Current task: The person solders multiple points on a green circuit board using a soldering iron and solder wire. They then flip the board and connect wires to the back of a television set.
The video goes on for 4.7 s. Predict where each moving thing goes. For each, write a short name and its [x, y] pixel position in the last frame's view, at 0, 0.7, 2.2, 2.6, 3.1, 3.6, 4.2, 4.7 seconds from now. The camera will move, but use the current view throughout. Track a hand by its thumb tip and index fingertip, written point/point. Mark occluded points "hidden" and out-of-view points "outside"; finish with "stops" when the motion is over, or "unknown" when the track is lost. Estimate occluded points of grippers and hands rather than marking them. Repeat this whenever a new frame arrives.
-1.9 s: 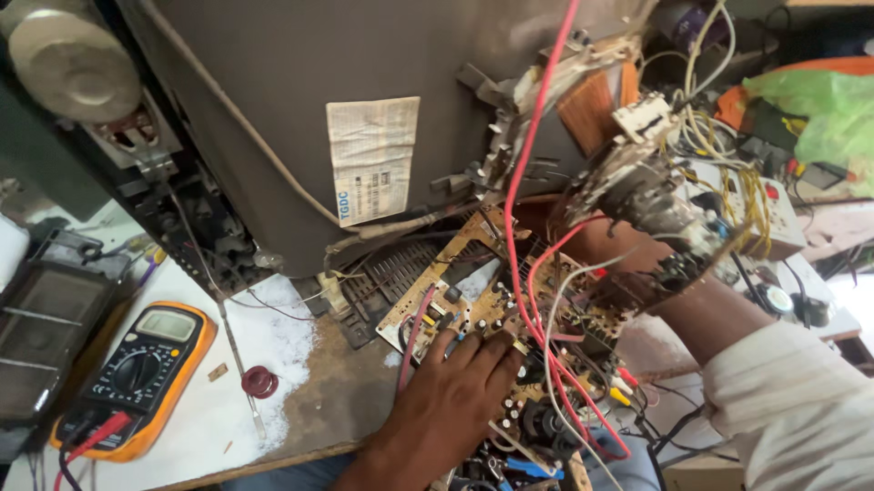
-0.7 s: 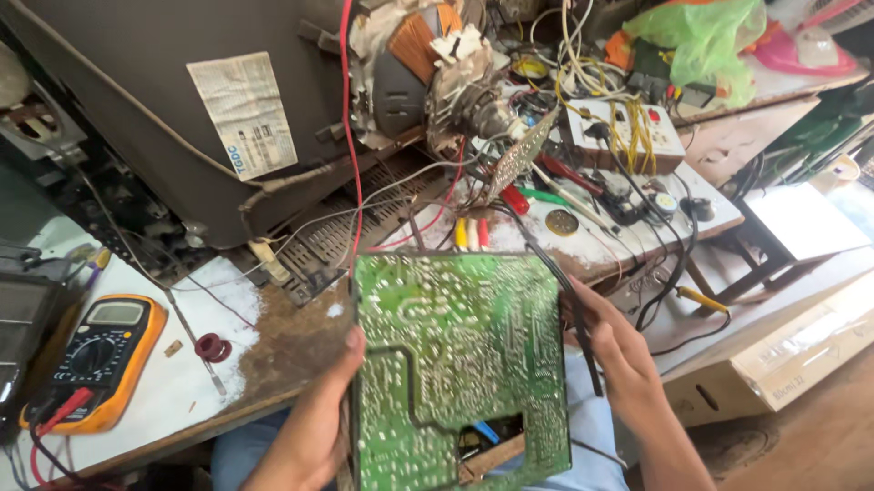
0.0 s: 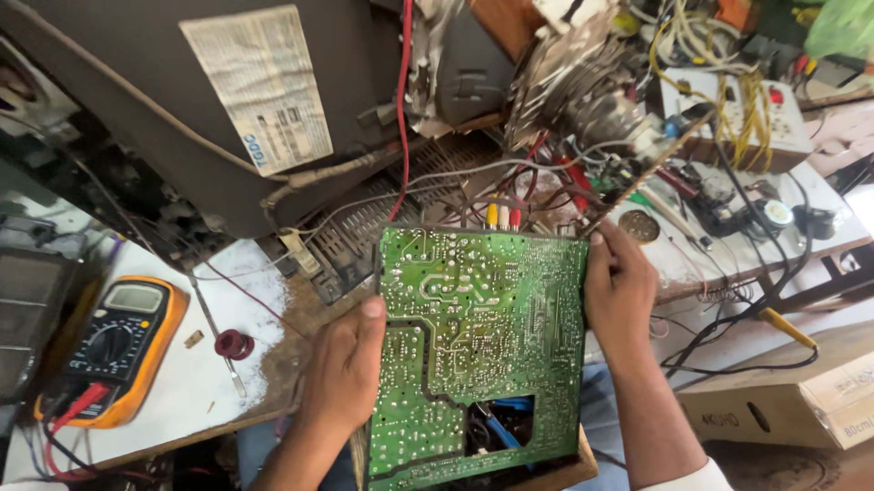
green circuit board: [478, 348] [463, 316] [474, 305] stops
yellow-handled soldering iron: [776, 319] [776, 319] [699, 255] [775, 270] [664, 347] [594, 338] [584, 334] [584, 335]
dark red spool of solder wire: [234, 344] [234, 344] [237, 322] [222, 312] [325, 296] [370, 263] [416, 268] [416, 265]
left hand: [374, 301]/[381, 337] [368, 290]/[360, 290] [248, 333]/[221, 319] [246, 313]/[212, 303] [359, 283]/[352, 266] [403, 246]/[387, 235] [439, 249]/[434, 246] [438, 253]/[435, 245]
right hand: [599, 236]/[602, 217] [756, 327]/[769, 316] [705, 263]/[736, 269] [762, 297]/[789, 299] [680, 383]/[694, 372] [616, 365]/[628, 350] [610, 356]/[611, 335] [610, 357]/[612, 336]

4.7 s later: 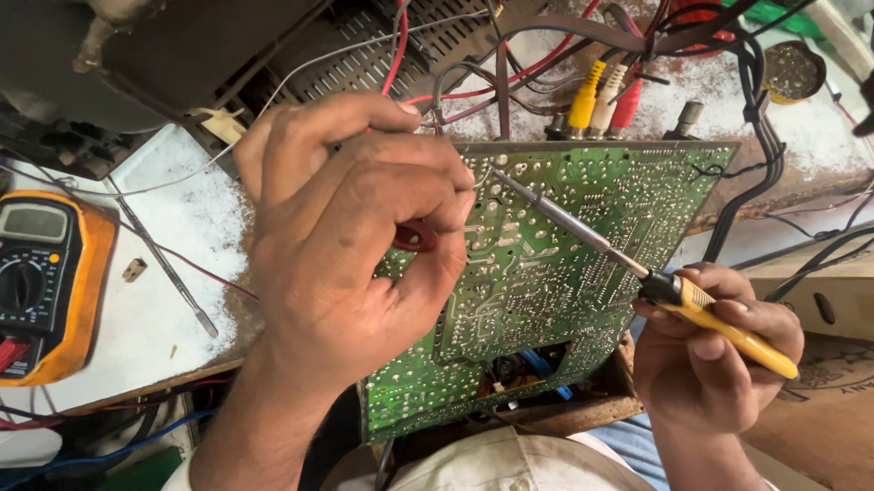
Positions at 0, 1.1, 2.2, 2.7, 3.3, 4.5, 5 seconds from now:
yellow-handled soldering iron: [669, 288] [668, 280] [658, 283] [655, 284] [664, 278] [642, 274] [647, 274]
left hand: [454, 206]/[445, 207] [493, 128]/[480, 110] [471, 156]/[462, 156] [463, 151]/[434, 167] [477, 153]/[463, 161] stops
right hand: [715, 340]/[726, 311] [710, 331]/[725, 312] [702, 331]/[717, 308] [703, 329]/[715, 307] [716, 325]/[722, 303] [684, 318]/[695, 292] [696, 321]/[706, 298]

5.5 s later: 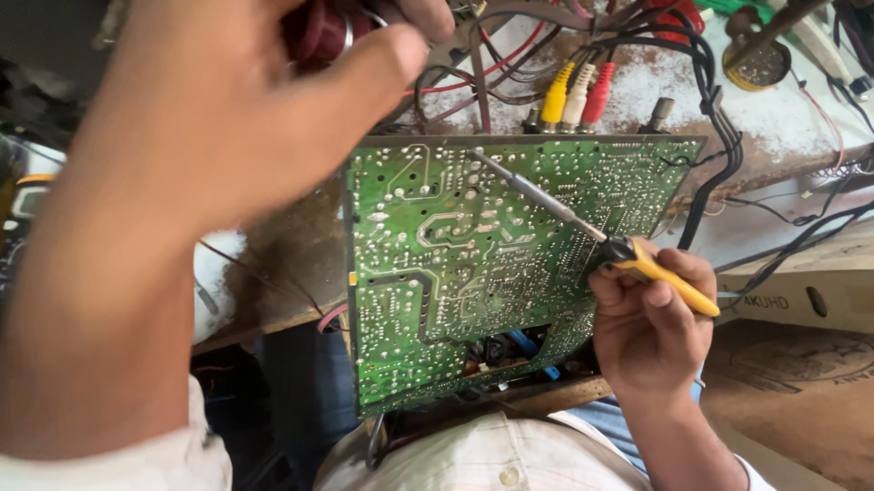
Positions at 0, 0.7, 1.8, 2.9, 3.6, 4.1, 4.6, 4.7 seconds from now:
yellow-handled soldering iron: [621, 251] [622, 261] [620, 257] [618, 265] [630, 256] [617, 265] [625, 275] [626, 274]
dark red spool of solder wire: hidden [383, 171] [396, 155] [386, 173] [272, 162] [333, 213] [406, 189] [406, 185]
right hand: [666, 290]/[671, 262] [668, 299]/[666, 270] [659, 294]/[658, 266] [657, 303]/[659, 278] [668, 298]/[668, 272] [652, 309]/[660, 281] [663, 324]/[675, 295] [666, 324]/[677, 295]

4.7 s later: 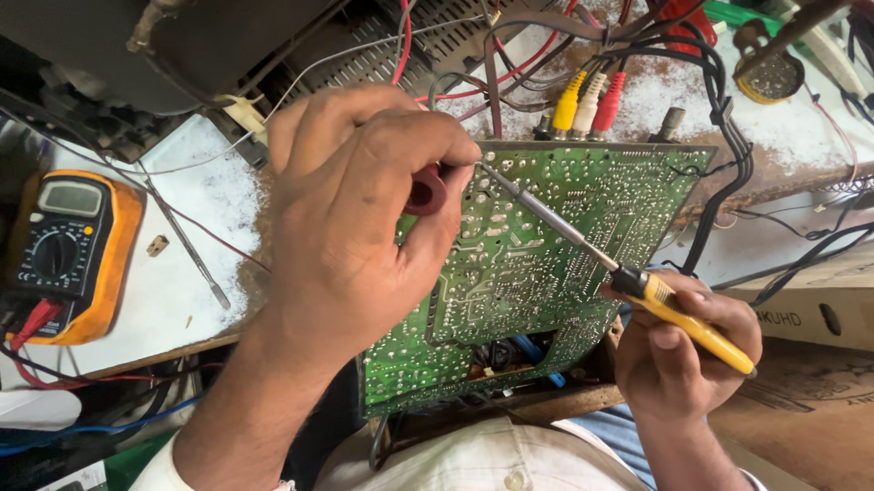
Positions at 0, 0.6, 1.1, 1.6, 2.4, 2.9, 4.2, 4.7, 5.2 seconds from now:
yellow-handled soldering iron: [635, 284] [637, 283] [629, 280] [663, 274] [625, 289] [582, 272] [585, 283] [533, 336] [535, 347]
dark red spool of solder wire: [425, 191] [286, 219] [329, 233] [293, 247] [247, 234] [258, 211] [285, 208] [288, 203] [220, 222]
left hand: [462, 167]/[457, 146] [345, 177]/[334, 172] [377, 183]/[376, 185] [347, 188]/[348, 192] [299, 199]/[280, 185] [313, 178]/[269, 164] [342, 174]/[286, 154] [341, 173]/[289, 152] [283, 177]/[254, 167]
right hand: [675, 334]/[686, 305] [681, 331]/[692, 301] [669, 329]/[679, 299] [707, 320]/[711, 294] [671, 342]/[676, 296] [623, 322]/[620, 279] [625, 339]/[643, 299] [536, 376]/[562, 363] [547, 381]/[579, 371]

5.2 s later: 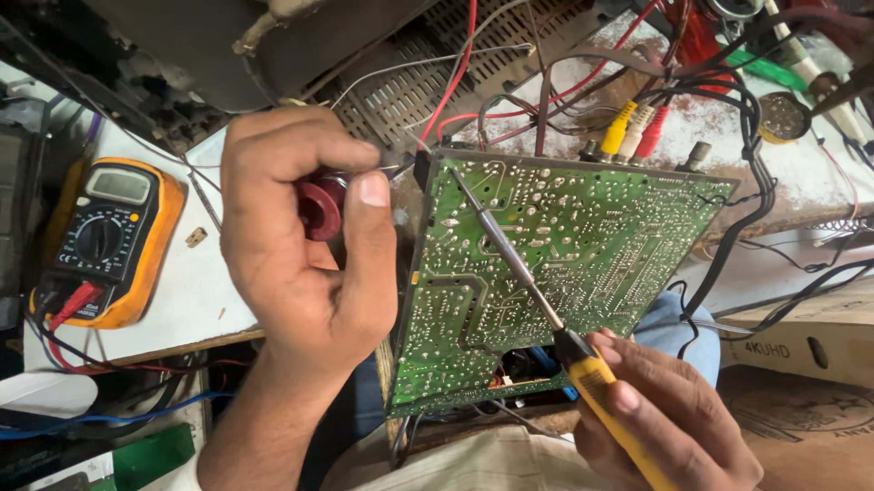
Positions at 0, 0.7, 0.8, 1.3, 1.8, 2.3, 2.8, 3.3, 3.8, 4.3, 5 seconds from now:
yellow-handled soldering iron: [576, 353] [590, 343] [589, 342] [596, 340] [592, 348] [590, 350] [585, 357] [602, 354] [610, 350] [776, 341] [695, 344]
dark red spool of solder wire: [321, 206] [407, 193] [408, 189] [354, 205] [377, 223] [419, 219] [354, 220] [410, 218] [435, 208] [282, 298] [315, 270]
left hand: [380, 171]/[358, 160] [447, 167]/[427, 149] [448, 167]/[430, 146] [404, 165]/[393, 173] [439, 188]/[409, 216] [456, 184]/[449, 192] [403, 176]/[398, 183] [460, 185]/[434, 182] [463, 178]/[463, 173] [332, 261]/[317, 261] [334, 281]/[287, 293]
right hand: [583, 388]/[625, 376] [594, 378]/[634, 359] [592, 377]/[632, 356] [600, 379]/[648, 364] [604, 380]/[642, 368] [608, 365]/[636, 370] [591, 378]/[613, 386] [603, 383]/[640, 382] [611, 382]/[653, 380] [775, 386]/[821, 377] [721, 400]/[751, 382]

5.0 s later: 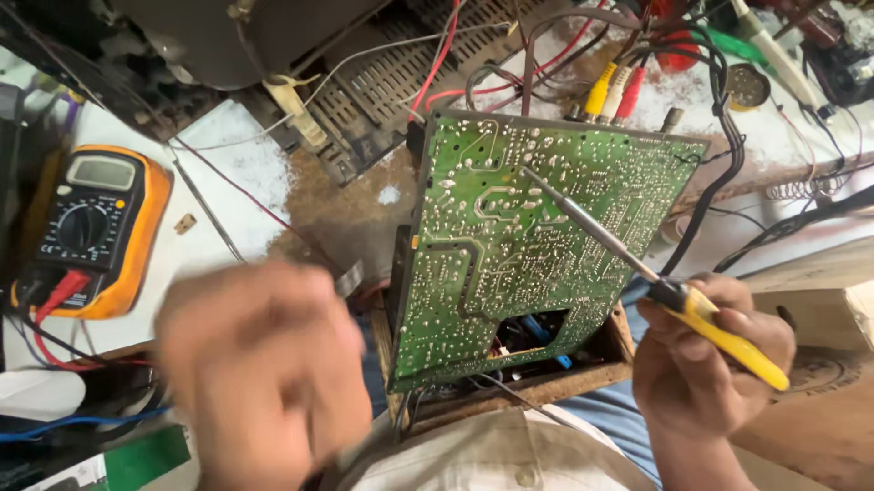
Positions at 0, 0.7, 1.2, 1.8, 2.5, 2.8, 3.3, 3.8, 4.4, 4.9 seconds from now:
yellow-handled soldering iron: [676, 297] [598, 269] [601, 258] [598, 263] [606, 274] [606, 269] [597, 260] stops
dark red spool of solder wire: [316, 242] [345, 216] [344, 215] [348, 216] [307, 211] [335, 206] [350, 195] [347, 192] [344, 201] [353, 196]
left hand: [335, 254]/[291, 265] [394, 190]/[354, 179] [396, 187]/[354, 168] [398, 190]/[359, 172] [361, 178]/[340, 170] [390, 175]/[353, 161] [404, 173]/[363, 157] [402, 167]/[360, 152] [398, 175]/[357, 150] [406, 170]/[366, 152]
right hand: [703, 346]/[728, 325] [639, 311]/[649, 284] [644, 291]/[639, 262] [640, 304]/[643, 276] [641, 316]/[650, 293] [642, 313]/[654, 284] [633, 301]/[640, 267] [633, 291]/[629, 257] [632, 296]/[629, 264] [640, 286]/[618, 249]

